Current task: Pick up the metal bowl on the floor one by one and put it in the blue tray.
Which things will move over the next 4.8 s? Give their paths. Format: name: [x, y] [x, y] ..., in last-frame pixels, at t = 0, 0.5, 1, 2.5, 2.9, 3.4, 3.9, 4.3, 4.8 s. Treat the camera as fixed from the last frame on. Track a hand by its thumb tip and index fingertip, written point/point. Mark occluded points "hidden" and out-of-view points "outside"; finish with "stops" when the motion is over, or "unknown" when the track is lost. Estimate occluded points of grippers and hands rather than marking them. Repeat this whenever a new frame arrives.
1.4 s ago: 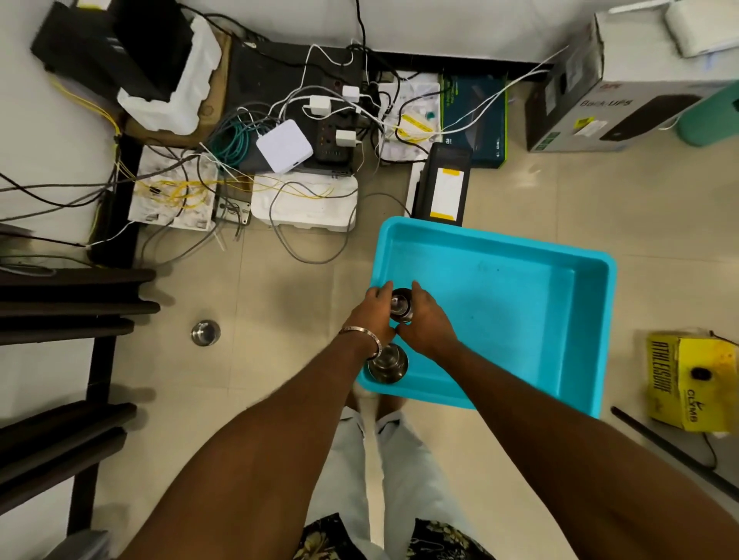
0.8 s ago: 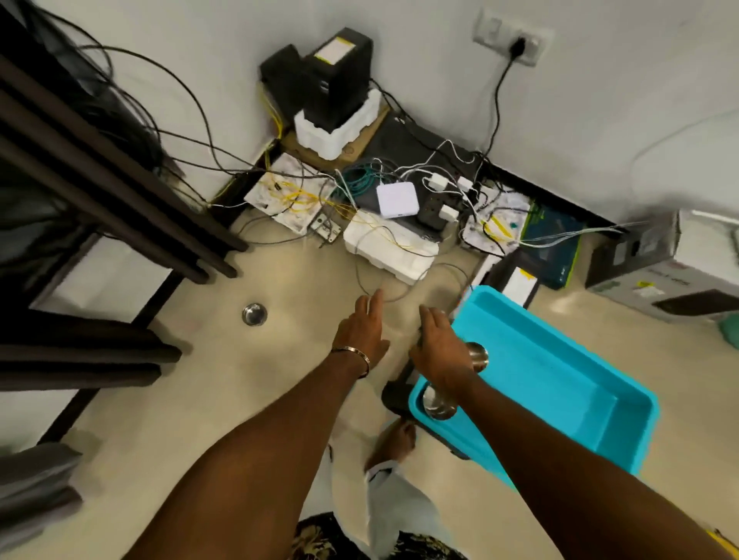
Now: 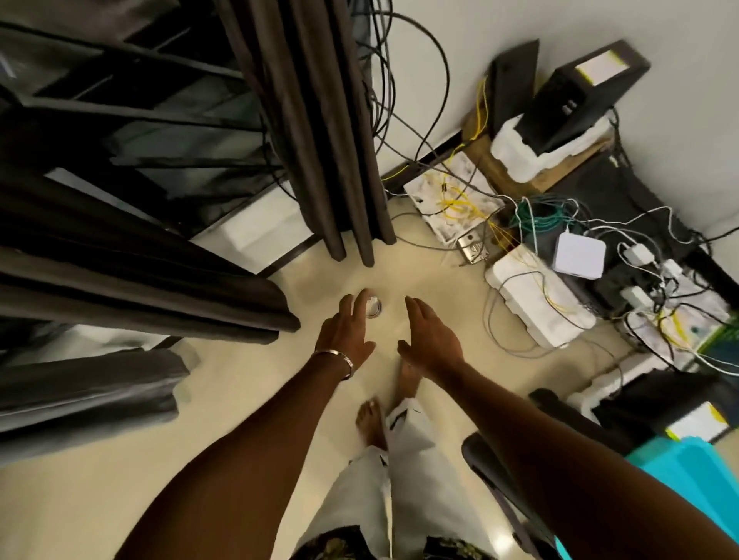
shallow steel bowl: [372, 307] [372, 307] [369, 307] [400, 288] [438, 302] [525, 357] [650, 453] [693, 496] [674, 486]
left hand: [375, 343]/[364, 289] [362, 312]/[349, 274] [367, 314]/[355, 286] [396, 300]/[394, 253] [434, 331]/[444, 275] [523, 411]/[555, 349] [690, 539]/outside outside [732, 520]/outside
right hand: [400, 345]/[411, 295] [377, 310]/[380, 274] [371, 313]/[370, 288] [392, 300]/[404, 252] [426, 330]/[461, 273] [526, 408]/[579, 361] [686, 533]/outside outside outside

